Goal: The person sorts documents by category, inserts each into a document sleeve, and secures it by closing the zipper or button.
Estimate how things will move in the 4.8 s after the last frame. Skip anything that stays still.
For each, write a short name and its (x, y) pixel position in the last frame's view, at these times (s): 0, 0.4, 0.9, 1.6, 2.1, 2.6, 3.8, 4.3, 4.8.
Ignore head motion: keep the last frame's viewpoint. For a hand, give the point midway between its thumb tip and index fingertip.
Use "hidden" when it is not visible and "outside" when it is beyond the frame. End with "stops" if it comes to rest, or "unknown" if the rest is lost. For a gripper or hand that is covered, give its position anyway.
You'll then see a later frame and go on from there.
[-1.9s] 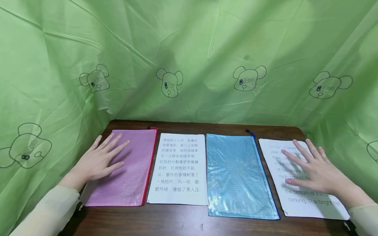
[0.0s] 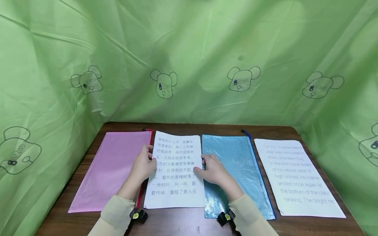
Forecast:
pink zipper document sleeve: (111, 170) (111, 170) (111, 170) (111, 170) (111, 170) (111, 170) (105, 163) (121, 162) (124, 161)
paper with Chinese text: (176, 168) (177, 168) (173, 156) (178, 154) (184, 152) (192, 153) (193, 156) (192, 164) (194, 168)
left hand: (151, 154) (153, 155) (148, 145) (150, 143) (150, 143) (143, 160) (141, 158) (152, 154) (153, 153)
right hand: (197, 163) (198, 163) (201, 146) (198, 148) (203, 147) (209, 148) (211, 151) (208, 153) (210, 155)

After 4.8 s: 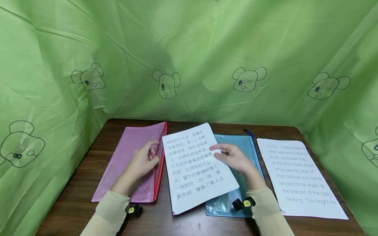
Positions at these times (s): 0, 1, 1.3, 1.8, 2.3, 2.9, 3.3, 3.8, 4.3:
pink zipper document sleeve: (129, 157) (136, 164) (136, 164) (138, 164) (146, 165) stops
paper with Chinese text: (196, 166) (190, 159) (188, 158) (180, 160) (175, 166) (174, 165) (174, 164) (165, 164) (159, 164)
left hand: (156, 151) (164, 156) (164, 156) (165, 156) (172, 158) (169, 157) (171, 157) (168, 153) (169, 153)
right hand: (212, 153) (205, 148) (204, 148) (196, 151) (187, 158) (190, 158) (191, 156) (183, 153) (179, 154)

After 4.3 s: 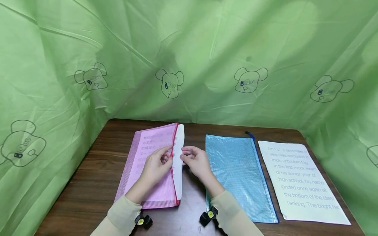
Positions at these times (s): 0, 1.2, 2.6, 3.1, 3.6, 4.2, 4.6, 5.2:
pink zipper document sleeve: (145, 163) (146, 163) (149, 170) (153, 169) (153, 172) stops
paper with Chinese text: (159, 164) (151, 165) (150, 168) (154, 168) stops
left hand: (170, 153) (170, 155) (170, 131) (173, 131) (174, 133) (173, 131) stops
right hand: (180, 154) (177, 155) (185, 131) (180, 132) (178, 135) (179, 134) (177, 134) (176, 131)

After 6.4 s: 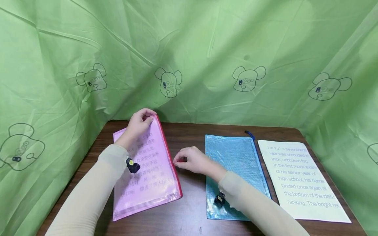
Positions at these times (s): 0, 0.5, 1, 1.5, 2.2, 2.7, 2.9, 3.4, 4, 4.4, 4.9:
pink zipper document sleeve: (146, 168) (140, 166) (138, 164) (132, 164) (126, 161) (124, 165) stops
paper with Chinese text: (147, 166) (141, 164) (138, 162) (133, 162) (126, 159) (124, 162) stops
paper with English text: (299, 179) (299, 179) (299, 179) (299, 179) (299, 179) (299, 179) (299, 179) (299, 179) (295, 179) (295, 177) (302, 171)
left hand: (152, 115) (139, 112) (136, 110) (151, 121) (159, 119) (216, 137) (239, 146) (273, 169) (274, 174) (270, 174) (265, 167)
right hand: (173, 166) (178, 181) (181, 180) (209, 161) (266, 152) (306, 165) (319, 169) (322, 173) (316, 175) (313, 177) (322, 167)

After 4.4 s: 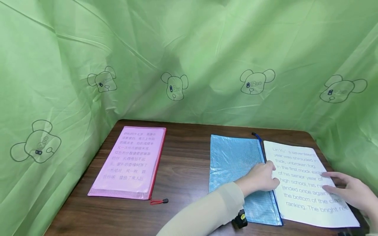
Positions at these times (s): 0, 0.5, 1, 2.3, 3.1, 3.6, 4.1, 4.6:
blue zipper document sleeve: (240, 175) (240, 175) (240, 175) (228, 175) (192, 166) stops
paper with English text: (304, 181) (311, 174) (299, 158) (273, 155) (267, 158) (267, 157) (267, 157) (265, 159)
left hand: (278, 176) (272, 169) (265, 154) (218, 172) (181, 164) (189, 151) (216, 158) (220, 166)
right hand: (326, 182) (334, 170) (323, 157) (291, 154) (285, 156) (286, 156) (286, 156) (283, 157)

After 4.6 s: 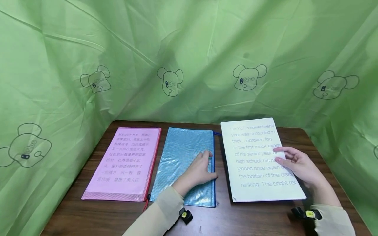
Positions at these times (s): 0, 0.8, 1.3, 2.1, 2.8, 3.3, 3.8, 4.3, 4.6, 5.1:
paper with English text: (258, 159) (254, 162) (257, 168) (260, 175) (247, 167) (239, 160) (239, 160) (240, 160) (236, 159) (222, 160)
left hand: (215, 166) (211, 162) (211, 158) stops
right hand: (275, 156) (270, 158) (271, 159) (274, 163) (262, 156) (253, 147) (253, 147) (254, 148) (250, 147) (237, 150)

